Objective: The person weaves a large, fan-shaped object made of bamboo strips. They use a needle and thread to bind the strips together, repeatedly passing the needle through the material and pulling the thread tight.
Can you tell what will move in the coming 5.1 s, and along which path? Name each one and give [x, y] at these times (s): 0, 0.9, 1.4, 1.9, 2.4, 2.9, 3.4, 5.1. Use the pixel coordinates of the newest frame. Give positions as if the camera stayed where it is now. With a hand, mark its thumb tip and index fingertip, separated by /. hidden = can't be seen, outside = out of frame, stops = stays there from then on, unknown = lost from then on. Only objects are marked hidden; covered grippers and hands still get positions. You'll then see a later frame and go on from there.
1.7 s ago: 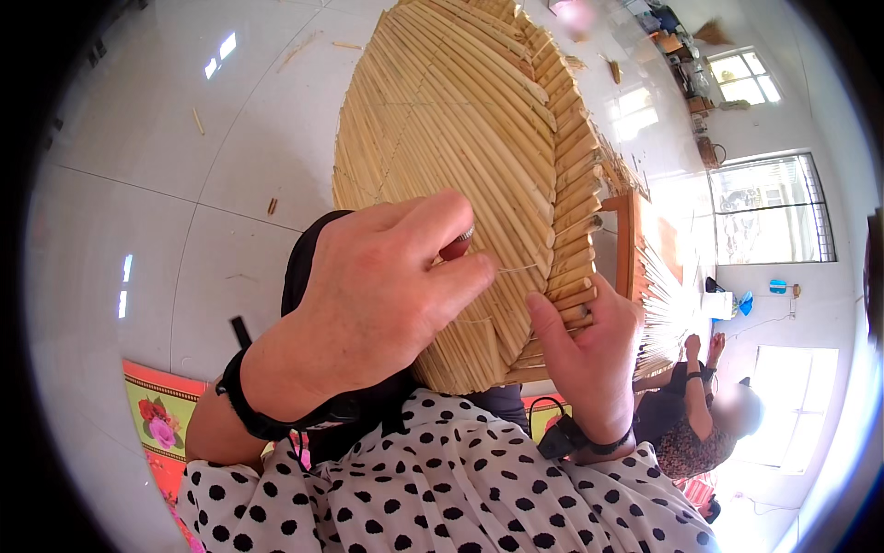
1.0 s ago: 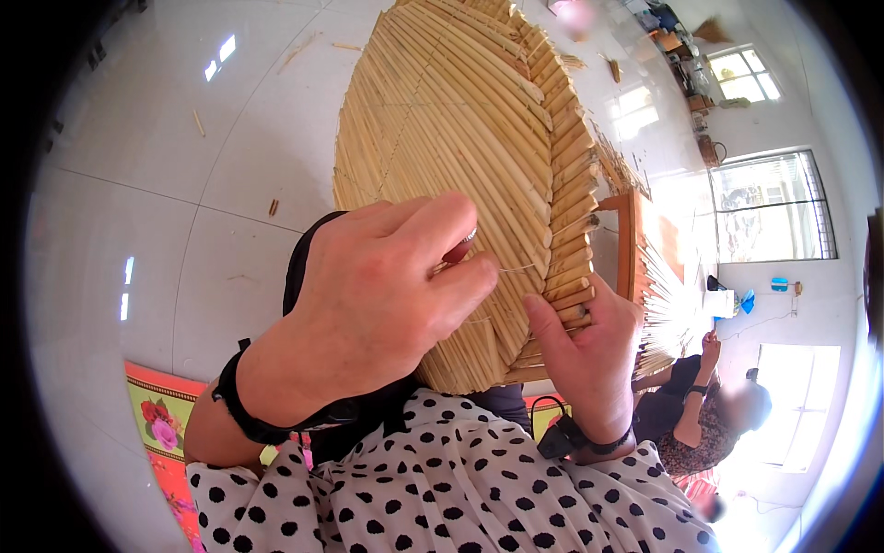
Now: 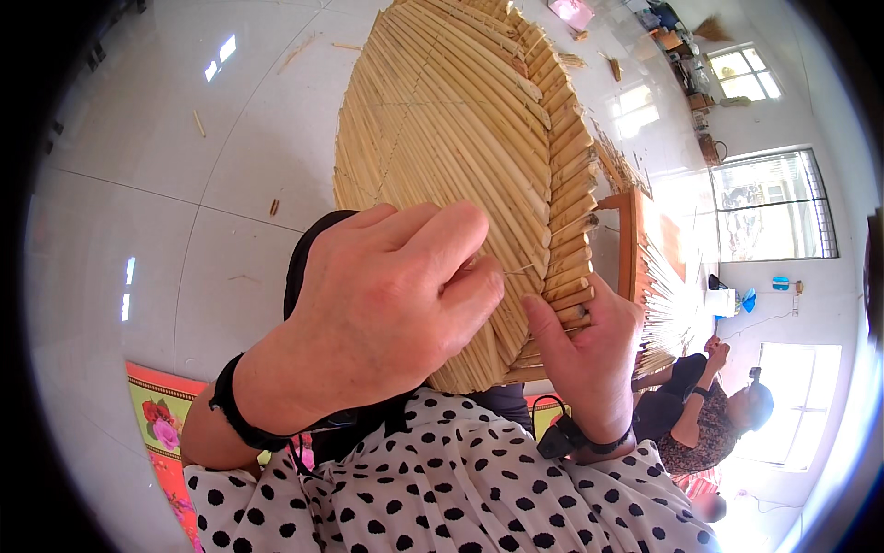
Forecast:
woven bamboo fan-shaped panel: [463, 166] [444, 177] [434, 189] [437, 196] [437, 206] [416, 215] stops
metal sewing needle: [518, 270] [453, 305] [435, 315] [462, 305] [409, 320] hidden hidden hidden
white thread: [530, 268] [458, 301] [465, 300] [473, 299] [400, 307] hidden hidden hidden
left hand: [451, 291]/[472, 267] [407, 314]/[430, 299] [394, 323]/[408, 313] [406, 313]/[422, 306] [367, 334]/[382, 324] [305, 360]/[316, 347] [295, 363]/[300, 350] [320, 364]/[334, 358]
right hand: [524, 300]/[549, 293] [485, 324]/[514, 312] [474, 332]/[504, 318] [485, 326]/[519, 316] [491, 405]/[493, 330] [480, 388]/[439, 323] [464, 388]/[444, 328] [470, 387]/[453, 335]

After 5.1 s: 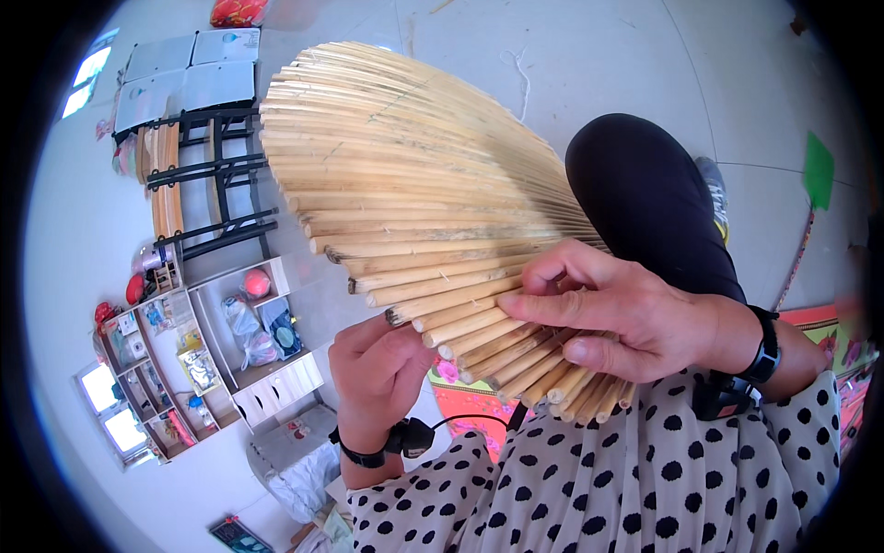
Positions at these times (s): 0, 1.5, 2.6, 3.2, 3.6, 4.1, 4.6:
woven bamboo fan-shaped panel: [435, 207] [440, 196] [455, 201] [511, 193] [460, 101] [462, 20] [490, 34]
left hand: [433, 335]/[427, 334] [437, 338]/[433, 326] [413, 299]/[369, 268] [360, 143]/[335, 128] [364, 51]/[315, 55] [391, 57]/[368, 89] [575, 185]/[526, 158]
right hand: [564, 355]/[509, 310] [577, 402]/[513, 304] [588, 390]/[533, 279] [649, 239]/[641, 137] [647, 165]/[633, 74] [568, 108]/[536, 35] [585, 104]/[587, 46]

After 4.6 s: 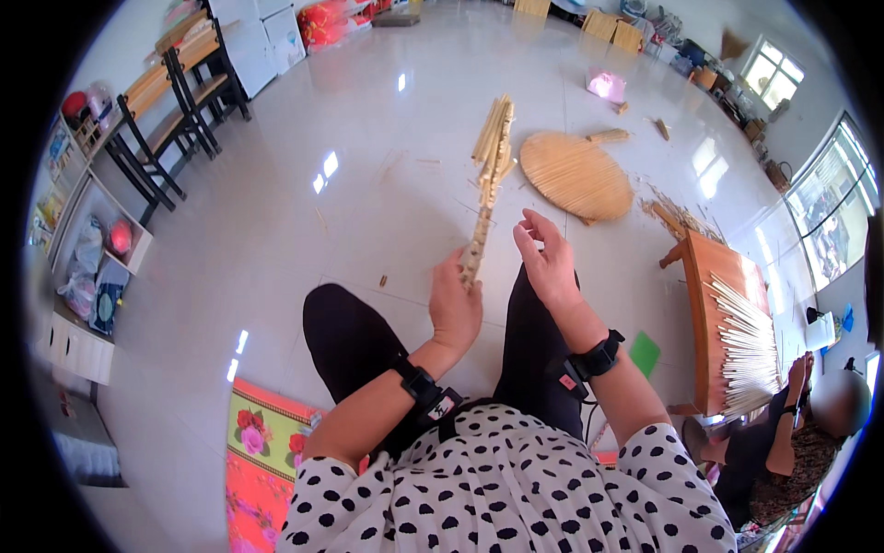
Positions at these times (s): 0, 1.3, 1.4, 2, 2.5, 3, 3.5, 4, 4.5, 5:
woven bamboo fan-shaped panel: [490, 187] [514, 241] [508, 243] [508, 241] [492, 234] [485, 232] [496, 236] [490, 248] [485, 245] [481, 240]
metal sewing needle: hidden hidden hidden hidden [529, 277] [526, 276] [381, 250] hidden hidden hidden
white thread: hidden hidden hidden hidden hidden hidden [467, 249] [499, 327] [445, 305] [409, 299]
dark metal pliers: hidden [351, 426] [349, 426] [326, 319] [520, 314] [521, 312] [392, 286] [338, 417] hidden hidden
left hand: [477, 282]/[463, 253] [362, 437]/[354, 433] [358, 436]/[351, 434] [328, 329]/[333, 321] [507, 341]/[502, 335] [514, 337]/[509, 333] [403, 310]/[394, 323] [347, 424]/[340, 429] [422, 298]/[419, 266] [502, 291]/[501, 297]
right hand: [516, 231]/[526, 213] [574, 249]/[594, 237] [570, 251]/[590, 243] [554, 286]/[570, 278] [542, 279]/[554, 270] [535, 279]/[546, 273] [555, 264]/[573, 250] [553, 269]/[566, 261] [538, 296]/[555, 269] [527, 304]/[546, 273]

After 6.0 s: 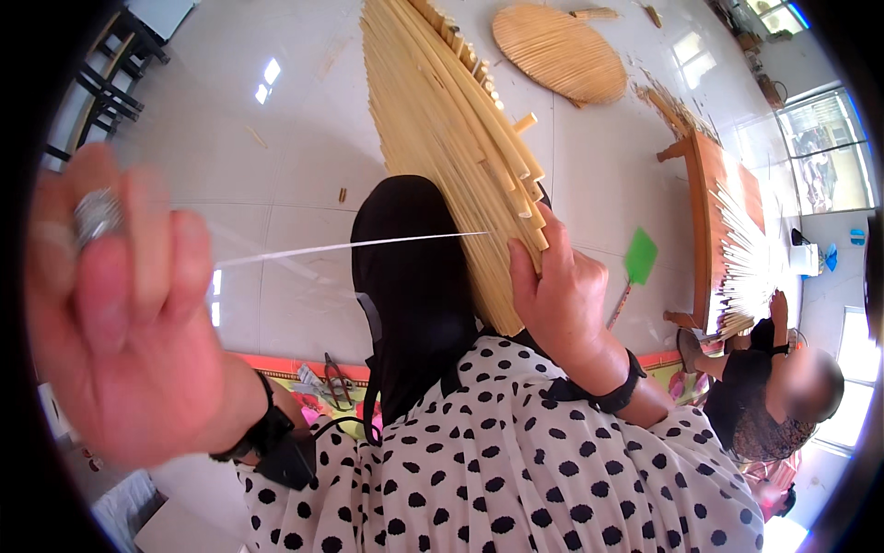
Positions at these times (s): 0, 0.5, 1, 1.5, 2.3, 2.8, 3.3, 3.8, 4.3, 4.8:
woven bamboo fan-shaped panel: [456, 145] [468, 170] [468, 170] [468, 170] [468, 170] [468, 170] [468, 170] [468, 170] [468, 170] [472, 150]
metal sewing needle: hidden hidden [487, 260] [492, 287] [501, 329] [515, 327] [531, 325] [546, 323] [518, 277] [497, 245]
white thread: [352, 245] [385, 332] [366, 382] [353, 272] [382, 244] [383, 232] [391, 233] [438, 311] [479, 232] [463, 281]
left hand: [55, 290]/[59, 273] [257, 438]/[265, 448] unknown
right hand: [515, 245]/[534, 201] [552, 296]/[583, 251] [406, 330]/[394, 227] [437, 337]/[429, 348] [520, 338]/[503, 347] [476, 367]/[471, 369] [526, 296]/[519, 275] [525, 323]/[513, 320] [569, 262]/[565, 240] [523, 254]/[543, 198]

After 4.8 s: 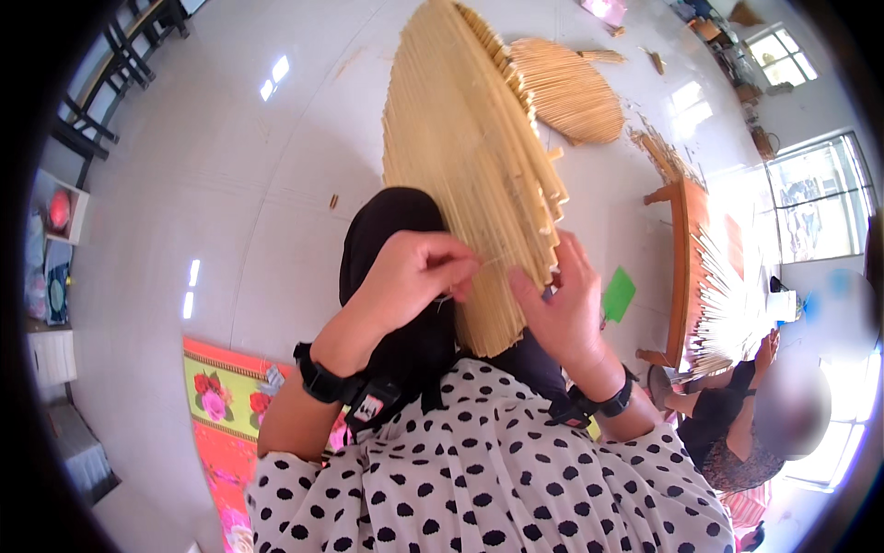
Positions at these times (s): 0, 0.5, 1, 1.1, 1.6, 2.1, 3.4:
woven bamboo fan-shaped panel: [475, 169] [473, 140] [457, 149] [463, 151] [475, 170] [462, 181] [454, 175]
metal sewing needle: [486, 263] [459, 260] [457, 261] [463, 261] [366, 200] hidden hidden
white thread: [449, 296] hidden hidden hidden [423, 217] [464, 251] [369, 254]
left hand: [468, 265]/[472, 272] [419, 260]/[428, 281] [455, 250]/[435, 276] [461, 250]/[443, 271] [344, 183]/[350, 187] [434, 254]/[445, 235] [508, 225]/[510, 204]
right hand: [510, 274]/[534, 222] [490, 279]/[512, 232] [478, 293]/[505, 234] [487, 291]/[513, 234] [510, 276]/[527, 235] [530, 279]/[547, 255] [540, 265]/[557, 245]

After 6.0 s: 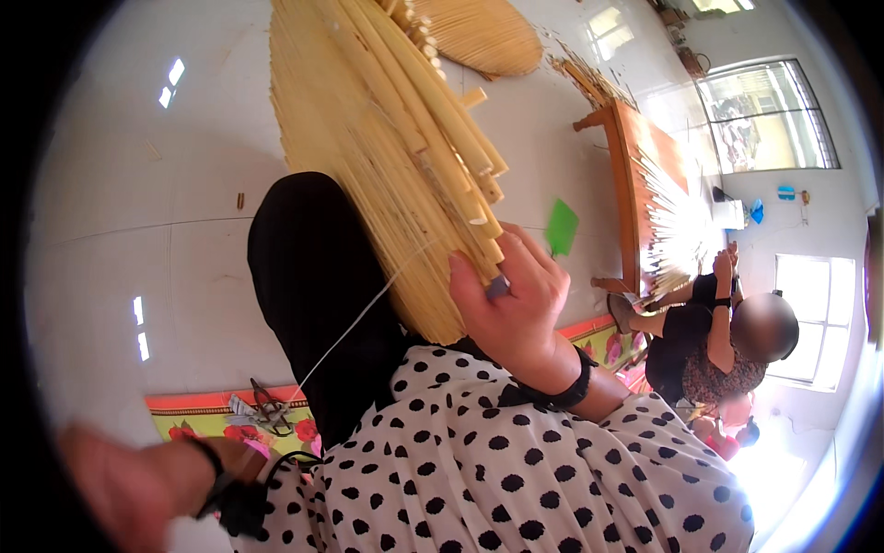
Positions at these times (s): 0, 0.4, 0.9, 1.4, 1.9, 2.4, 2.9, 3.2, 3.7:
woven bamboo fan-shaped panel: [394, 152] [411, 151] [405, 153] [404, 152] [401, 150] [304, 151] [317, 155] [324, 147] [314, 150]
white thread: [352, 325] [280, 294] [275, 297] [274, 295] [276, 299] hidden hidden hidden hidden
left hand: [142, 496]/[125, 472] [410, 279]/[424, 256] [411, 277]/[428, 253] [413, 278]/[426, 252] [405, 283]/[423, 261] [304, 324]/[307, 310] [265, 350]/[255, 322] [263, 365]/[247, 331] [273, 377]/[259, 354]
right hand: [464, 251]/[478, 214] [479, 253]/[494, 226] [482, 255]/[493, 232] [480, 254]/[491, 230] [473, 259]/[489, 228] [386, 342]/[384, 250] [400, 330]/[380, 249] [405, 337]/[385, 244] [406, 348]/[379, 255]

